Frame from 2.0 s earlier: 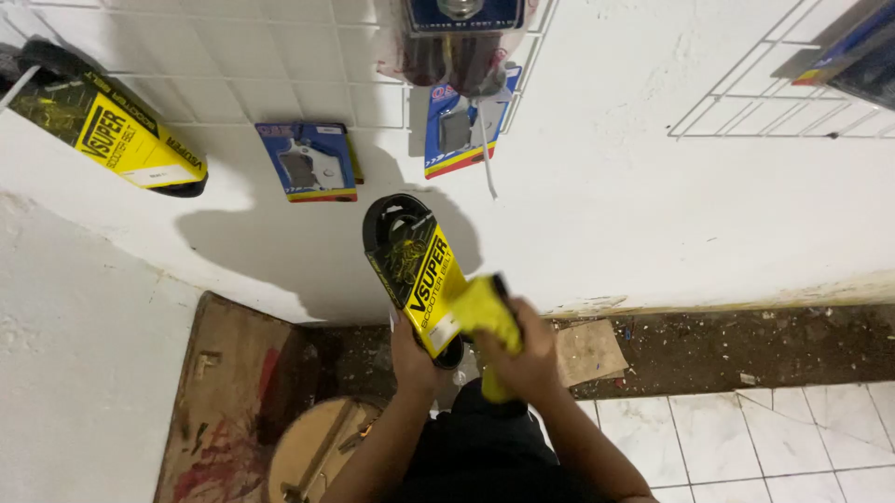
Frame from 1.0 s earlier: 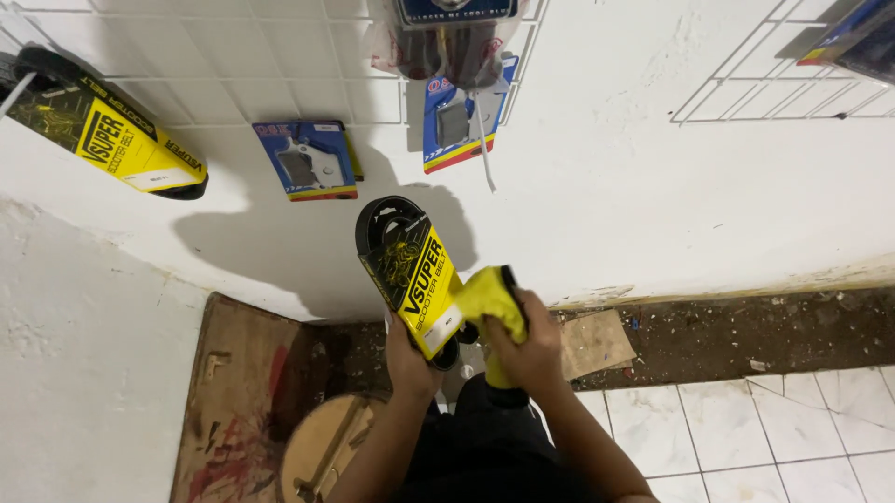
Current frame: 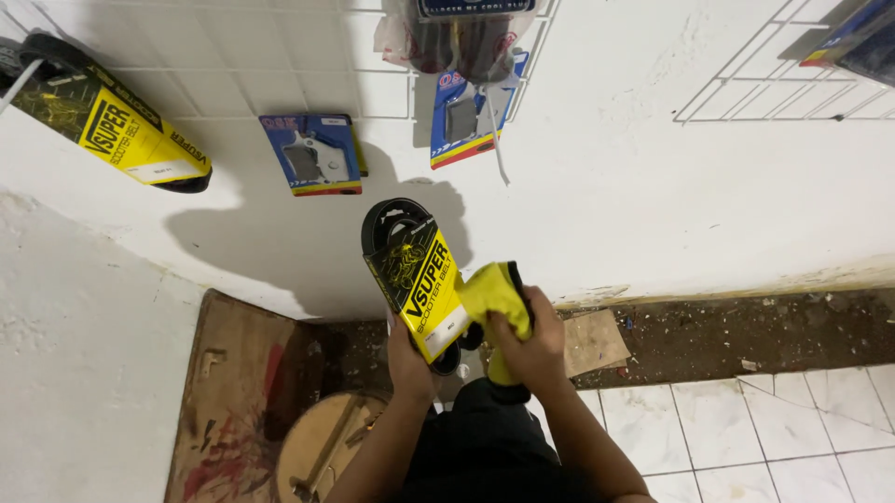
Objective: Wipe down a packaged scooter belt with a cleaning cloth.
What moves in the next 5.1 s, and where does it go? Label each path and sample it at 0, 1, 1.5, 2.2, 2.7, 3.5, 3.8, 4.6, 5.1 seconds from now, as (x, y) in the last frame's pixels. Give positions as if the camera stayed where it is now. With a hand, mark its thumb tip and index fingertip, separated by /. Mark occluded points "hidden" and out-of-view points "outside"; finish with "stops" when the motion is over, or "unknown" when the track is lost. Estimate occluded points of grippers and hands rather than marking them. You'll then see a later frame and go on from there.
yellow and black packaged scooter belt: (418, 282) (437, 285) (456, 304) (464, 313) (468, 290) (462, 312) (474, 314) (483, 335) (470, 330)
yellow cleaning cloth with black trim: (498, 310) (496, 316) (521, 309) (510, 297) (476, 332) (489, 311) (535, 296) (544, 305) (532, 302)
left hand: (390, 316)/(418, 309) (413, 326)/(420, 304) (420, 342)/(438, 333) (448, 347)/(463, 326) (451, 352)/(461, 333) (453, 350)/(464, 321) (472, 361)/(461, 302) (446, 381)/(463, 353) (435, 337)/(451, 320)
right hand: (485, 319)/(508, 296) (484, 327)/(508, 298) (511, 319)/(530, 280) (500, 308)/(514, 268) (473, 339)/(497, 308) (487, 323)/(505, 285) (527, 305)/(542, 259) (546, 301)/(534, 260) (532, 285)/(532, 248)

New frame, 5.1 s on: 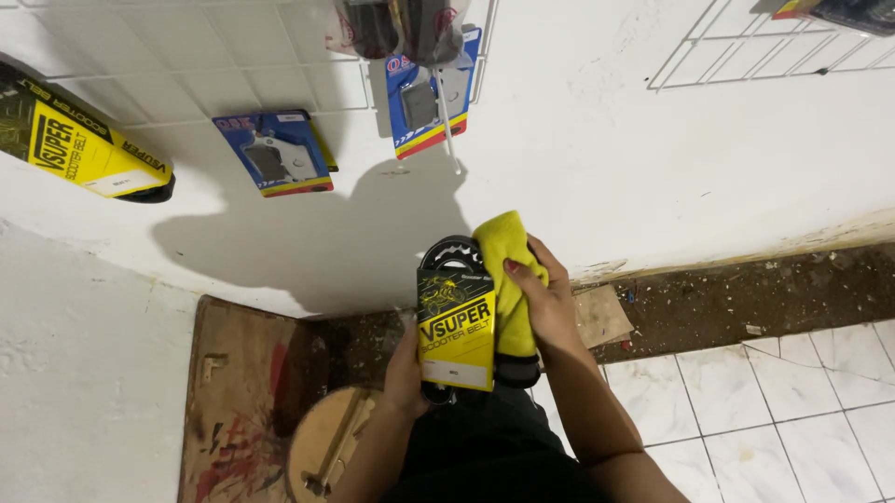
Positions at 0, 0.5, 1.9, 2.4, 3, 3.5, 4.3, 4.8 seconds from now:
yellow and black packaged scooter belt: (456, 319) (468, 356) (457, 316) (441, 299) (438, 300) (459, 312) (413, 285) (417, 283)
yellow cleaning cloth with black trim: (510, 286) (531, 308) (500, 300) (477, 323) (485, 312) (513, 297) (441, 384) (435, 364)
left hand: (420, 328)/(437, 310) (446, 367)/(445, 317) (431, 323)/(433, 304) (421, 309)/(422, 291) (414, 314)/(419, 295) (440, 326)/(442, 302) (388, 291)/(387, 254) (419, 316)/(438, 316)
right hand: (509, 269)/(508, 232) (530, 301)/(512, 258) (485, 315)/(495, 283) (471, 328)/(475, 295) (479, 324)/(486, 291) (510, 305)/(512, 265) (439, 406)/(432, 356) (421, 377)/(424, 330)

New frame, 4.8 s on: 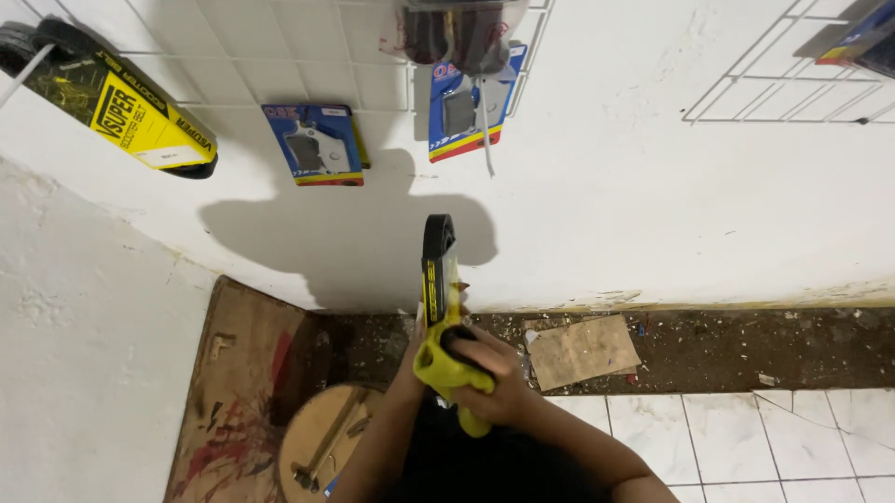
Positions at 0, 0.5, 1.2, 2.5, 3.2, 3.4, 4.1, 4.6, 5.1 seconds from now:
yellow and black packaged scooter belt: (439, 289) (420, 281) (461, 309) (393, 289) (382, 296) (388, 296) (456, 318) stops
yellow cleaning cloth with black trim: (452, 370) (447, 353) (487, 294) (471, 323) (470, 342) (474, 340) (500, 314) (492, 300) (461, 300)
left hand: (438, 322)/(456, 325) (404, 303)/(415, 293) (442, 323)/(459, 317) (398, 330)/(398, 314) (367, 322)/(389, 308) (376, 326)/(387, 317) (415, 332)/(442, 331) (418, 335)/(437, 329) (428, 320)/(453, 319)
right hand: (437, 382)/(445, 336) (440, 358)/(452, 312) (477, 291)/(487, 258) (464, 324)/(468, 294) (465, 344)/(468, 316) (471, 334)/(474, 308) (488, 314)/(500, 287) (490, 297)/(496, 277) (470, 310)/(478, 286)

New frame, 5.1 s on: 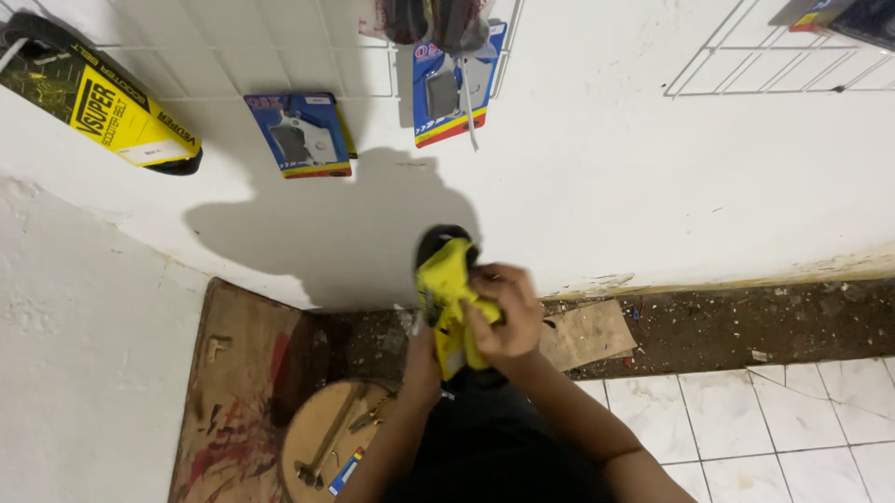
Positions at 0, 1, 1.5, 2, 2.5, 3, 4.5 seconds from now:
yellow and black packaged scooter belt: (442, 305) (435, 295) (439, 297) (438, 301) (430, 297) (420, 277) (483, 273)
yellow cleaning cloth with black trim: (452, 286) (446, 264) (459, 258) (466, 264) (461, 272) (439, 300) (510, 229)
left hand: (421, 310)/(446, 308) (417, 312)/(428, 299) (426, 329)/(434, 309) (419, 329)/(437, 316) (434, 340)/(432, 310) (438, 330)/(420, 303) (465, 292)/(481, 290)
right hand: (462, 296)/(468, 271) (456, 285)/(457, 246) (465, 277)/(468, 241) (471, 291)/(472, 264) (473, 298)/(475, 273) (461, 317)/(460, 301) (517, 237)/(523, 205)

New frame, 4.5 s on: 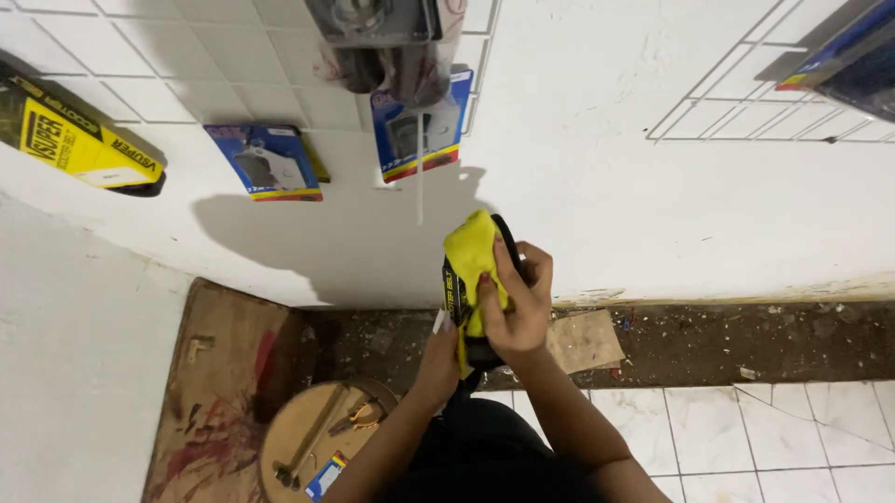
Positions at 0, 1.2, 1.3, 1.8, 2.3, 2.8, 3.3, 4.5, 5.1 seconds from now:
yellow and black packaged scooter belt: (460, 298) (456, 286) (451, 272) (477, 306) (475, 320) (477, 326) (467, 318) (474, 319) (482, 308)
yellow cleaning cloth with black trim: (478, 268) (512, 303) (476, 326) (502, 300) (530, 290) (505, 315) (498, 299) (512, 290) (485, 312)
left hand: (440, 317)/(458, 313) (438, 304)/(443, 301) (441, 300)/(449, 291) (461, 329)/(463, 315) (445, 346)/(464, 335) (460, 344)/(475, 325) (441, 334)/(458, 325) (445, 336)/(465, 327) (446, 337)/(464, 322)
right hand: (485, 276)/(492, 246) (507, 309)/(514, 284) (489, 332)/(490, 312) (511, 311)/(520, 288) (531, 297)/(547, 270) (495, 320)/(526, 278) (512, 315)/(510, 289) (514, 304)/(515, 297) (504, 319)/(503, 300)

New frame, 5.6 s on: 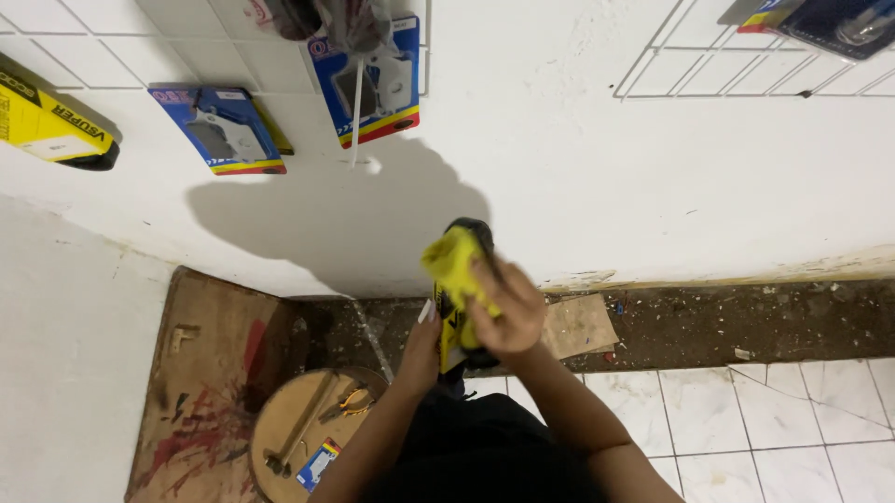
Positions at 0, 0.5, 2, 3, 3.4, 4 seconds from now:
yellow and black packaged scooter belt: (453, 300) (451, 306) (397, 257) (450, 280) (462, 286) (455, 279)
yellow cleaning cloth with black trim: (459, 272) (466, 270) (481, 313) (522, 277) (508, 269) (454, 308)
left hand: (424, 318)/(446, 305) (424, 319)/(442, 307) (361, 275)/(402, 268) (408, 299)/(432, 297) (427, 314)/(436, 300) (432, 324)/(438, 310)
right hand: (471, 285)/(474, 260) (476, 286)/(478, 261) (481, 329)/(478, 306) (522, 293)/(520, 271) (508, 296)/(508, 294) (475, 318)/(466, 297)

